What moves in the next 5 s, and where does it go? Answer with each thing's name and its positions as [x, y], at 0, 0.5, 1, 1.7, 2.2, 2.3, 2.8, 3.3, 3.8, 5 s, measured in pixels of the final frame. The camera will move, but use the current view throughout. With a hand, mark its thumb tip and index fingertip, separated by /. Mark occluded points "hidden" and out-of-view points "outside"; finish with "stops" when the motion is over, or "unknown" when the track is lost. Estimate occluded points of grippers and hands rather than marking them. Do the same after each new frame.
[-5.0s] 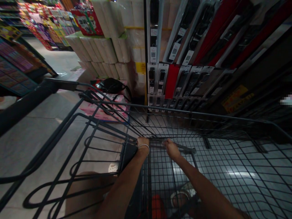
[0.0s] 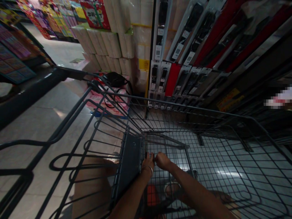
dark metal shopping cart: [164, 159] [164, 159] [164, 159] [169, 154] [174, 146] [177, 143] [189, 134] [202, 139] [213, 138] [199, 135]
small crumpled white wipe: hidden [165, 148] [159, 132] [141, 89] [152, 99] [154, 98] [171, 92] [183, 94] [188, 94] [150, 84]
right hand: [157, 160]/[155, 162] [170, 154]/[165, 149] [162, 148]/[161, 150] [144, 95]/[137, 91] [155, 100]/[148, 98] [160, 99]/[153, 97] [173, 94]/[167, 93] [185, 95]/[179, 95] [190, 95]/[184, 94] [153, 87]/[145, 86]

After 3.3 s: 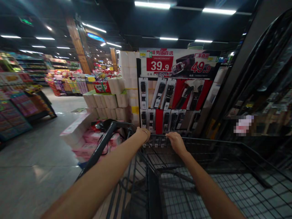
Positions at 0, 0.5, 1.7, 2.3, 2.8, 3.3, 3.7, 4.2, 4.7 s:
dark metal shopping cart: [182, 182] [184, 181] [171, 179] [172, 183] [174, 184] [177, 184] [176, 178] [177, 179] [180, 180]
small crumpled white wipe: [167, 136] [171, 135] [140, 132] [150, 137] [154, 136] [157, 135] [146, 137] [165, 137] [157, 136]
left hand: [145, 140]/[148, 137] [139, 126]/[136, 125] [135, 125]/[135, 128] [140, 131]/[136, 127] stops
right hand: [169, 137]/[165, 136] [172, 136]/[168, 136] [141, 135]/[136, 134] [154, 137]/[148, 137] [149, 135]/[146, 135] [159, 137]/[156, 136] [151, 133]/[147, 134] [169, 139]/[163, 135] [160, 138]/[154, 134]

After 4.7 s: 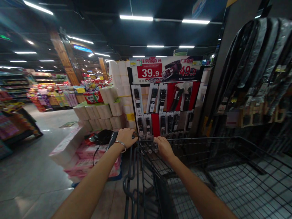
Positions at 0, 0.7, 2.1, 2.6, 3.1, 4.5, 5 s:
dark metal shopping cart: [183, 181] [187, 183] [185, 182] [187, 188] [185, 189] [184, 185] [183, 186]
small crumpled white wipe: [156, 141] [175, 136] [165, 138] [165, 147] [147, 141] [143, 146] [143, 146]
left hand: [137, 137]/[134, 135] [136, 138]/[133, 135] [135, 138]/[132, 136] [136, 138]/[132, 135] [139, 144]/[140, 137] [140, 143]/[140, 139] [140, 143]/[140, 139]
right hand: [159, 142]/[153, 139] [179, 138]/[174, 135] [168, 140]/[163, 139] [167, 149]/[162, 151] [147, 146]/[143, 146] [146, 150]/[141, 148] [144, 150]/[141, 149]

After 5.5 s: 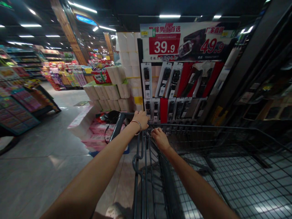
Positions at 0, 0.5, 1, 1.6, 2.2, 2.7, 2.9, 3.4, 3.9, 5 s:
dark metal shopping cart: [190, 170] [188, 169] [187, 168] [190, 169] [188, 167] [189, 169] [190, 169] [188, 167] [187, 167] [184, 156]
small crumpled white wipe: [152, 133] [149, 130] [152, 134] [151, 130] [155, 136] [158, 138] [156, 130] [157, 131] [163, 138] [165, 139]
left hand: [148, 126]/[147, 122] [148, 125]/[147, 121] [148, 125]/[147, 121] [148, 125]/[147, 121] [147, 124]/[147, 121] [148, 124]/[148, 121] [148, 124]/[148, 121] [148, 124]/[147, 121] [147, 124]/[147, 121] [158, 128]/[161, 125]
right hand: [153, 135]/[150, 136] [151, 133]/[148, 132] [154, 137]/[151, 136] [152, 133]/[151, 132] [157, 139]/[154, 138] [160, 140]/[157, 140] [158, 133]/[155, 132] [159, 133]/[156, 133] [167, 141]/[162, 140] [168, 141]/[164, 140]

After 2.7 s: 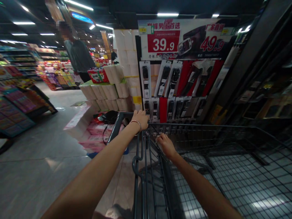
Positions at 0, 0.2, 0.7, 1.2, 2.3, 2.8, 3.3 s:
dark metal shopping cart: [191, 170] [191, 170] [190, 168] [189, 168] [185, 156] stops
small crumpled white wipe: [158, 138] [156, 130] [157, 130] [163, 138] [164, 139] [164, 131] [168, 139]
left hand: [147, 124]/[147, 121] [147, 124]/[147, 121] [147, 124]/[147, 121] [147, 124]/[147, 121] [158, 128]/[161, 124] stops
right hand: [160, 141]/[157, 141] [158, 133]/[155, 132] [159, 133]/[156, 133] [167, 141]/[162, 140] [168, 141]/[163, 140] [168, 132]/[163, 132] [172, 141]/[167, 140]

